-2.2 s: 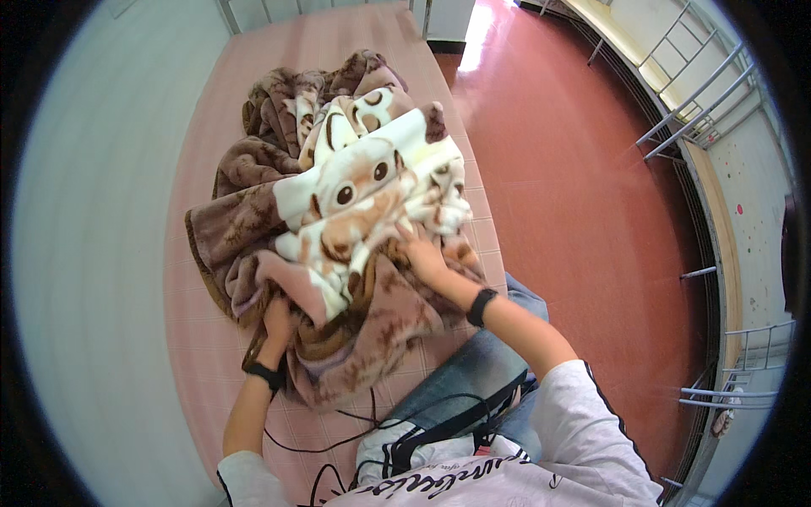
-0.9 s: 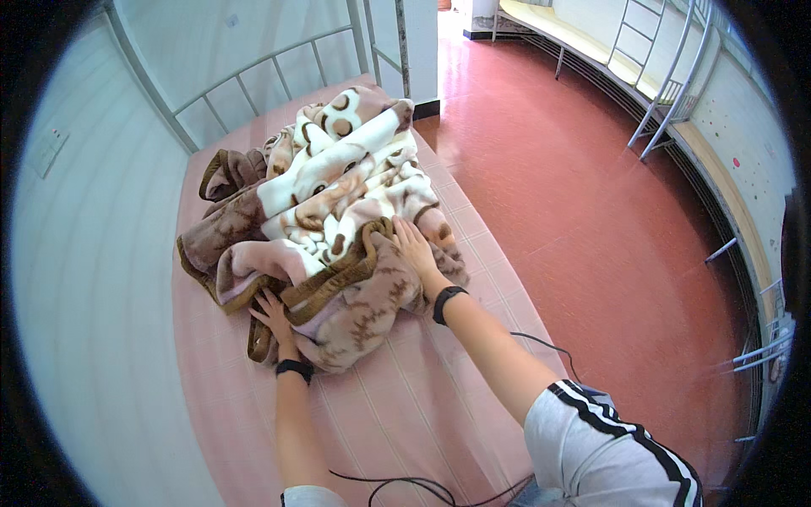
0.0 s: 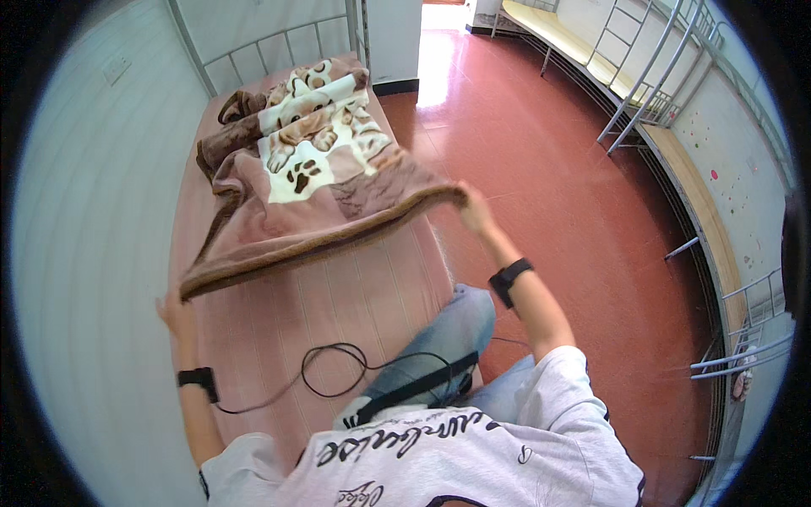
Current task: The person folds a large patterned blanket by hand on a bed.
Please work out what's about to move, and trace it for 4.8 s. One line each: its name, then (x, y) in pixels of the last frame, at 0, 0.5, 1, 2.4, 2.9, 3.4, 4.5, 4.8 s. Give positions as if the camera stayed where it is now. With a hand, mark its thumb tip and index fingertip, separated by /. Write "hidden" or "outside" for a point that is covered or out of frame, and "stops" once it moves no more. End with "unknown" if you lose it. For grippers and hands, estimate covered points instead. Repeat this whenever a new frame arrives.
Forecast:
brown patterned blanket: (308, 180) (322, 241) (315, 249) (316, 251) (320, 247) (317, 247) (311, 238) (312, 244)
left hand: (183, 312)/(179, 294) (168, 432)/(165, 416) (199, 447)/(198, 438) (309, 421)/(317, 394) (232, 429)/(229, 418) (232, 437)/(224, 421) (169, 356)/(168, 346) (152, 361)/(148, 352)
right hand: (443, 203)/(438, 197) (534, 307)/(524, 298) (527, 316)/(519, 310) unknown

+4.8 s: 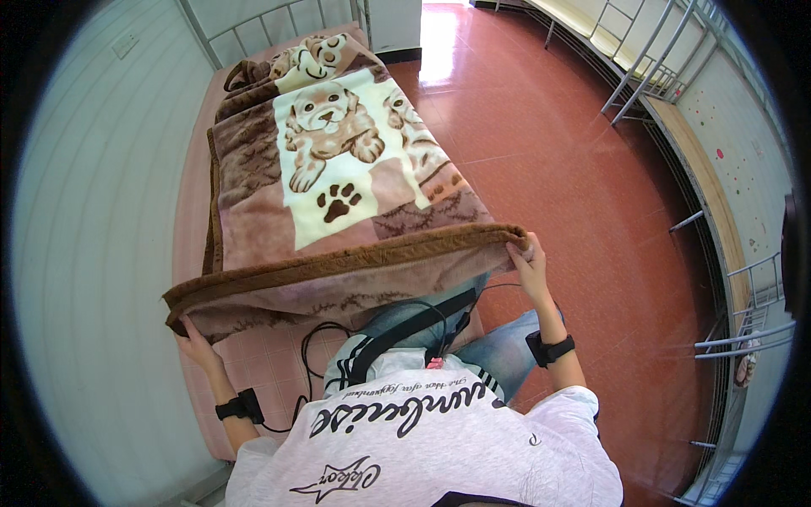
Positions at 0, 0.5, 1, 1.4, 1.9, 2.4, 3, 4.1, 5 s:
brown patterned blanket: (336, 196) (333, 218) (314, 168) (295, 140) (294, 149) (320, 159) (319, 164) (325, 169) (340, 163)
left hand: (182, 317)/(177, 310) (137, 361)/(137, 342) (115, 303)/(124, 288) (108, 244)/(116, 245) (99, 259)/(105, 261) (198, 279)/(195, 272) (229, 272)/(228, 277) (205, 295)/(210, 299) (134, 276)/(137, 266)
right hand: (510, 245)/(511, 237) (541, 268)/(551, 249) (525, 245)/(520, 230) (514, 165)/(519, 153) (559, 162)/(555, 168) (474, 246)/(470, 226) (441, 181)/(445, 179) (443, 191)/(445, 190) (461, 172)/(460, 156)

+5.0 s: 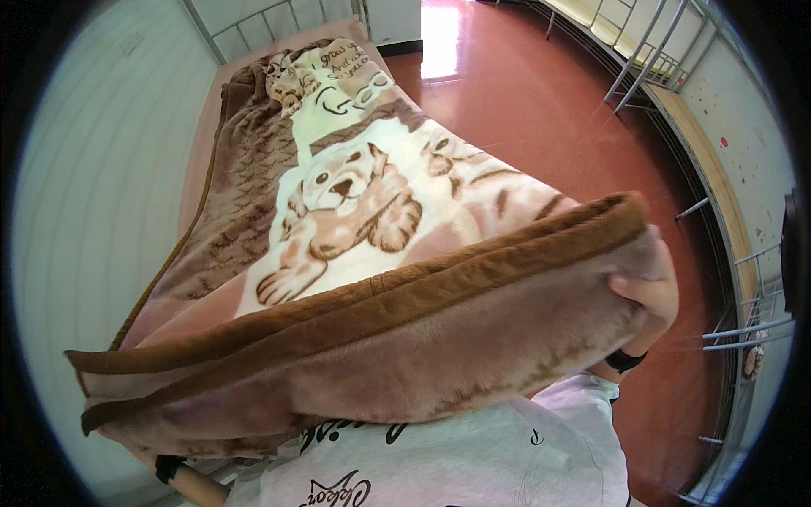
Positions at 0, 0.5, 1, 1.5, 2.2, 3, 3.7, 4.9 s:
brown patterned blanket: (361, 266) (313, 204) (284, 141) (294, 139) (302, 147) (305, 122) (294, 131) (300, 128)
left hand: (113, 411)/(115, 397) (101, 374)/(105, 366) (123, 284)/(124, 281) (174, 197)/(172, 211) (187, 268)/(193, 273) (169, 250)/(176, 261) (197, 155)/(197, 173) (200, 155)/(203, 172)
right hand: (613, 275)/(597, 236) (602, 203)/(588, 192) (447, 104)/(450, 107) (421, 83)/(436, 93) (438, 148)/(439, 157) (419, 127)/(417, 142) (375, 90)/(386, 97) (373, 105)/(382, 116)

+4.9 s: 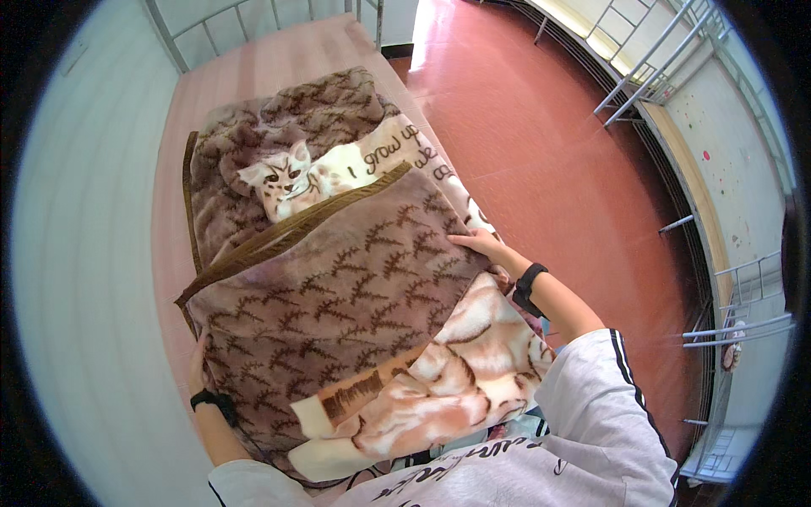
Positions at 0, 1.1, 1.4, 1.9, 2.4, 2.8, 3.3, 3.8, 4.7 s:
brown patterned blanket: (348, 279) (355, 249) (340, 246) (329, 240) (316, 229) (292, 212) (310, 264) (311, 266) (326, 283)
left hand: (199, 336)/(205, 337) (173, 409)/(186, 406) (181, 358)/(186, 359) (188, 344)/(191, 344) (151, 307)/(154, 301) (108, 241)/(108, 233) (196, 271)/(183, 276) (195, 278)/(175, 277) (205, 345)/(210, 349)
right hand: (450, 238)/(457, 244) (517, 258)/(508, 264) (470, 227)/(470, 229) (413, 210)/(427, 209) (416, 191)/(409, 184) (418, 55)/(421, 50) (369, 161)/(379, 143) (395, 173)/(412, 168) (461, 212)/(469, 227)

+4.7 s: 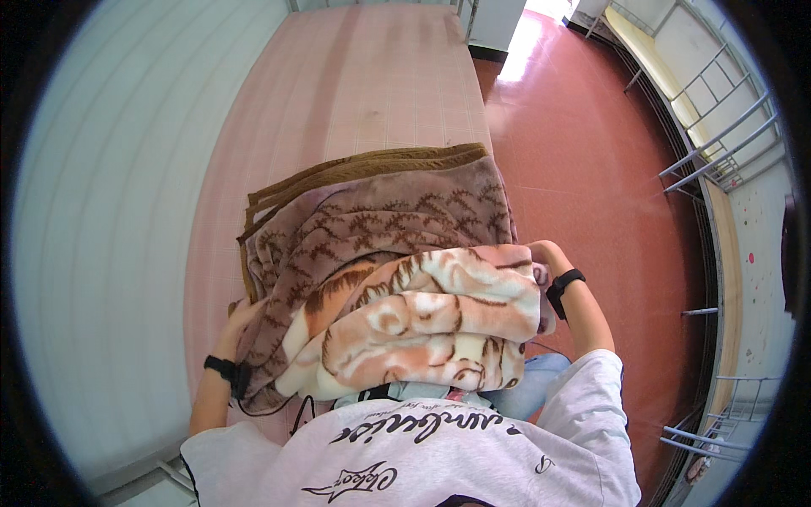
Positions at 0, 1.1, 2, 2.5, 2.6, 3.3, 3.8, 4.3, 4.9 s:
brown patterned blanket: (387, 279) (374, 271) (371, 267) (366, 261) (379, 258) (368, 266) (358, 263) (358, 265) (371, 270)
left hand: (267, 298)/(268, 300) (319, 274)/(329, 239) (278, 226)/(271, 219) (245, 182)/(237, 174) (275, 205)/(269, 200) (231, 231)/(250, 235) (243, 240)/(259, 244) (269, 260)/(278, 271) (256, 245)/(267, 258)
right hand: (517, 252)/(519, 267) (315, 219)/(328, 208) (358, 240)/(363, 231) (339, 237)/(346, 226) (345, 234)/(353, 223) (312, 235)/(314, 220) (329, 175)/(336, 163) (324, 143)/(334, 141) (442, 161)/(451, 154)

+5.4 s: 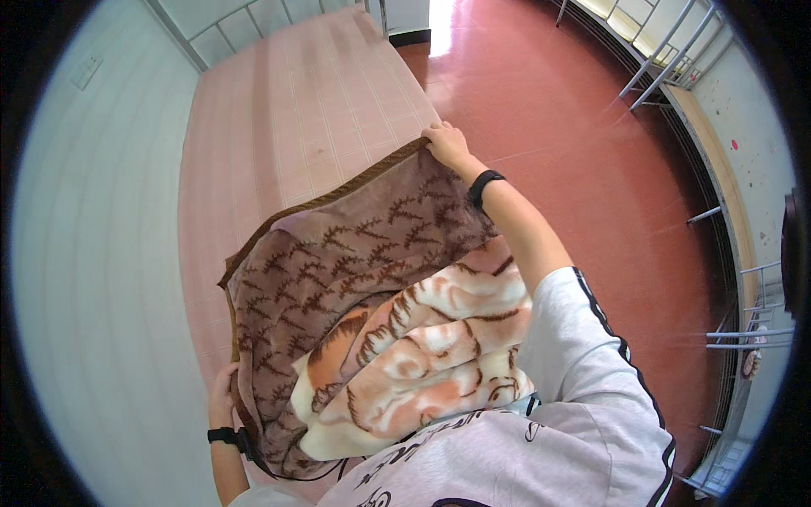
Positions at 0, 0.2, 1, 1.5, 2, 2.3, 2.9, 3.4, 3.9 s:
brown patterned blanket: (374, 311) (375, 310) (393, 311) (384, 306) (327, 246) (292, 205) (342, 243) (356, 271) (334, 263)
left hand: (238, 362)/(245, 364) (246, 365)/(257, 369) (259, 326)/(263, 334) (259, 311)/(263, 304) (111, 217)/(111, 213) (117, 212)/(106, 224) (262, 417)/(255, 412) (223, 409)/(224, 395) (248, 421)/(251, 417)
right hand: (425, 147)/(423, 133) (434, 173)/(451, 144) (466, 200)/(471, 201) (457, 206)/(459, 202) (403, 10)/(410, 4) outside (519, 264)/(515, 255) (543, 259)/(537, 260) (532, 274)/(535, 283)

